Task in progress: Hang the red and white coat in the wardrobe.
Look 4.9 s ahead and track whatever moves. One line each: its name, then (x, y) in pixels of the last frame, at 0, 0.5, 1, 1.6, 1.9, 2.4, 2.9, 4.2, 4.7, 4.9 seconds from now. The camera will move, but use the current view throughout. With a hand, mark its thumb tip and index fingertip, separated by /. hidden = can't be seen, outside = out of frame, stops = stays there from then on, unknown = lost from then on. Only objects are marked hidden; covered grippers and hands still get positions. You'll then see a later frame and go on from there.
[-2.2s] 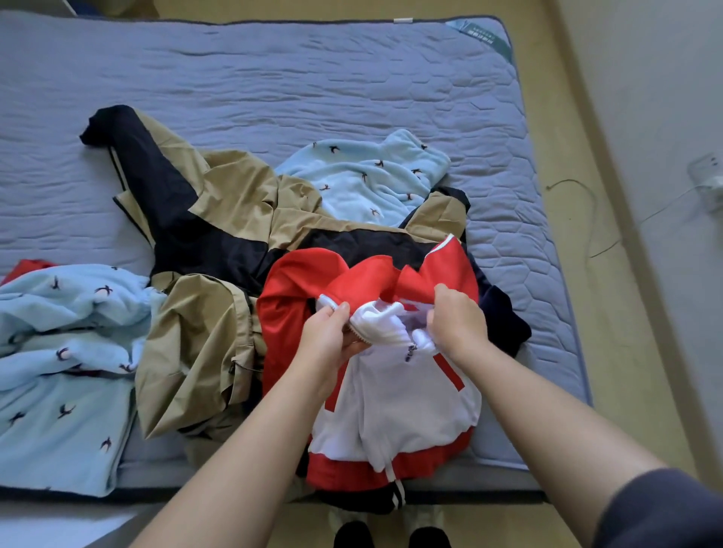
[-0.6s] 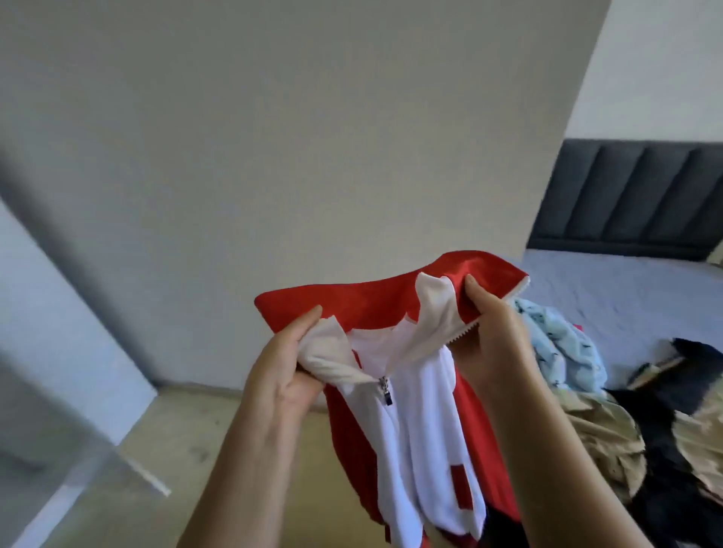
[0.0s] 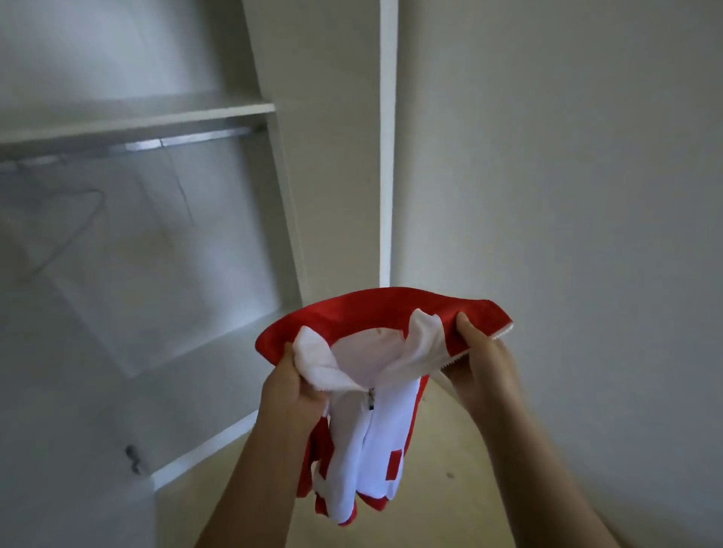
red and white coat: (364, 390) (236, 327) (186, 311) (164, 288) (164, 288) (177, 287) (180, 300) (168, 294) (188, 278) (193, 277)
white wire hanger: (179, 183) (179, 183) (179, 183) (173, 179) (177, 176) (200, 195) (243, 257) (170, 225) (164, 196) (167, 191)
left hand: (313, 347)/(305, 329) (156, 289)/(172, 294) (122, 275)/(138, 282) (105, 258)/(120, 273) (106, 255)/(120, 270) (128, 239)/(141, 254) (144, 237)/(159, 232) (113, 223)/(121, 223) (116, 215)/(122, 224) (149, 229)/(157, 232)
right hand: (454, 316)/(443, 315) (272, 253)/(274, 253) (222, 257)/(224, 261) (180, 200)/(180, 200) (190, 190)/(182, 191) (220, 216)/(212, 218) (256, 249)/(248, 253) (177, 244)/(174, 250) (171, 208)/(171, 220) (175, 202)/(175, 212)

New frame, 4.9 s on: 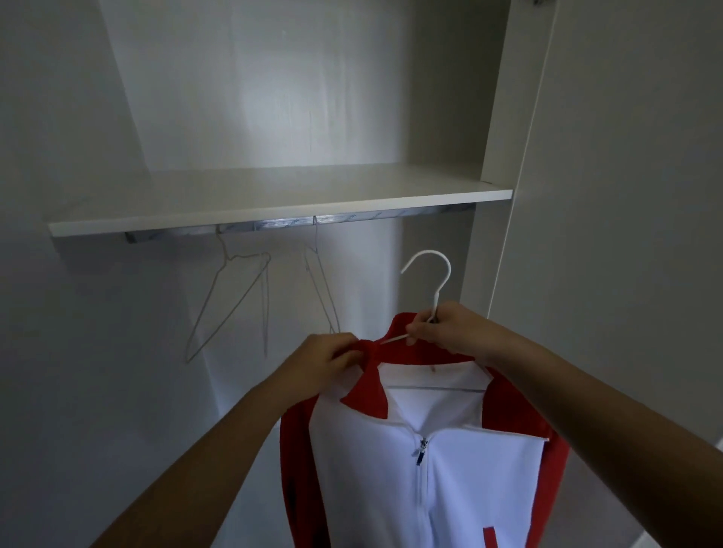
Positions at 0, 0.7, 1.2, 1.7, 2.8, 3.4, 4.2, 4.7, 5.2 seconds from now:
red and white coat: (420, 452) (425, 412) (435, 346) (403, 312) (397, 312) (397, 310) (394, 320) (389, 330) (387, 310)
white wire hanger: (432, 325) (447, 300) (442, 276) (406, 251) (392, 241) stops
left hand: (359, 351)/(366, 356) (365, 319)/(362, 332) (355, 301)/(357, 291) (348, 245)/(350, 218) (375, 286)/(368, 284) (382, 300)/(380, 306) (381, 318)/(385, 322) (367, 322)/(370, 322) (378, 318)/(372, 322)
right hand: (408, 323)/(408, 342) (427, 306)/(425, 322) (433, 288)/(432, 302) (399, 253)/(399, 264) (404, 258)/(399, 253) (413, 261)/(404, 258) (410, 297)/(399, 292) (374, 313)/(373, 314) (383, 256)/(384, 260)

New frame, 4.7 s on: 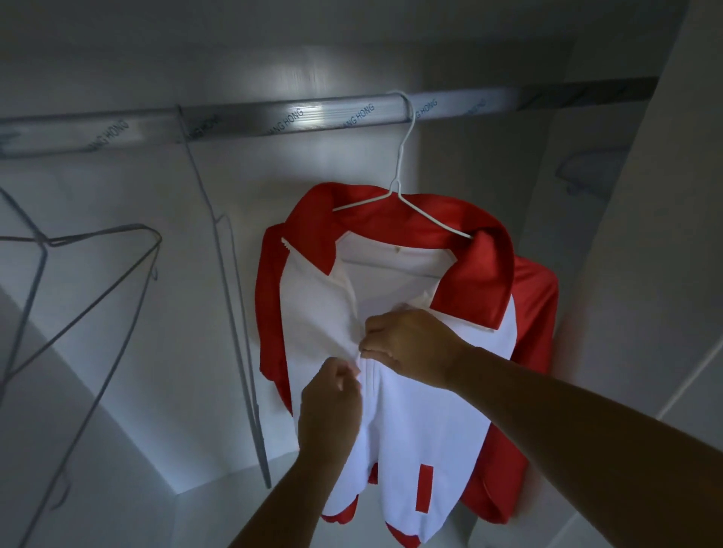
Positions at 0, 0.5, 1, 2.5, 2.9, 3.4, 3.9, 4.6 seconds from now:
red and white coat: (401, 390) (396, 347) (399, 336) (428, 342) (403, 331) (413, 338) (408, 339) (432, 367)
left hand: (353, 370)/(359, 369) (377, 353)/(365, 358) (373, 362)/(367, 360) (427, 209)/(423, 214) (359, 224)/(371, 252) (302, 251)/(294, 254) (276, 275)/(275, 274) (421, 265)/(430, 253)
right hand: (367, 353)/(364, 354) (381, 220)/(384, 230) (482, 241)/(487, 214) (467, 270)/(474, 278) (447, 257)/(447, 265) (468, 235)/(473, 248) (466, 242)/(468, 245) (534, 313)/(522, 288)

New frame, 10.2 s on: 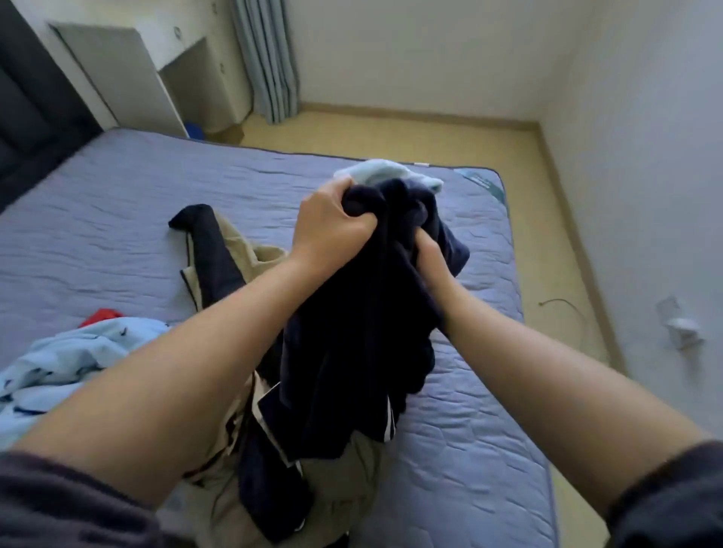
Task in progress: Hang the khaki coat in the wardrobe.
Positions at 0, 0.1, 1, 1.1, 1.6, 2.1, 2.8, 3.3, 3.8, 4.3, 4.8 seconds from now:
black and tan jacket: (232, 305) (232, 305) (295, 365) (308, 375) (229, 445) stops
bundle of navy and light blue clothes: (361, 305) (343, 247) (251, 287) (247, 314) stops
khaki coat: (339, 492) (339, 492) (339, 492) (339, 492) (343, 498) (404, 411) (442, 462) (474, 486) outside (389, 494) (413, 469)
left hand: (366, 216)/(363, 214) (326, 114)/(319, 111) (249, 328)/(254, 310) (270, 367)/(276, 355) (331, 453)/(346, 431) (387, 402)/(388, 379) (363, 112)/(336, 93) (99, 189)/(105, 155) outside (338, 353)/(318, 343) (461, 445)/(338, 290)

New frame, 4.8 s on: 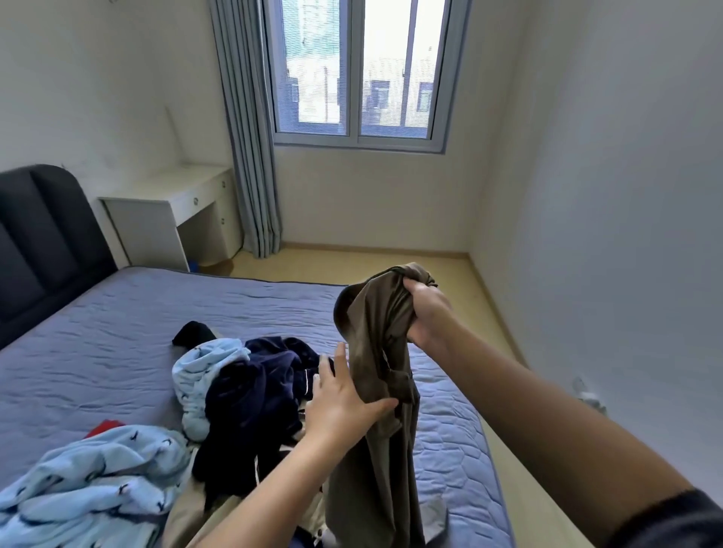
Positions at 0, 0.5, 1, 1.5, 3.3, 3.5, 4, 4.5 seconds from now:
khaki coat: (378, 412) (348, 402) (338, 412) (357, 422) (354, 362) (364, 376) (354, 454) (353, 478)
left hand: (395, 395)/(343, 343) (258, 291)/(275, 279) (276, 308)/(277, 306) (298, 326)/(283, 274) (272, 219)/(275, 228) (309, 256)/(321, 251) outside outside
right hand: (399, 282)/(394, 280) (414, 305)/(410, 304) (454, 291)/(464, 297) (451, 269)/(458, 252) (436, 230)/(433, 235) (410, 251)/(406, 251) outside outside

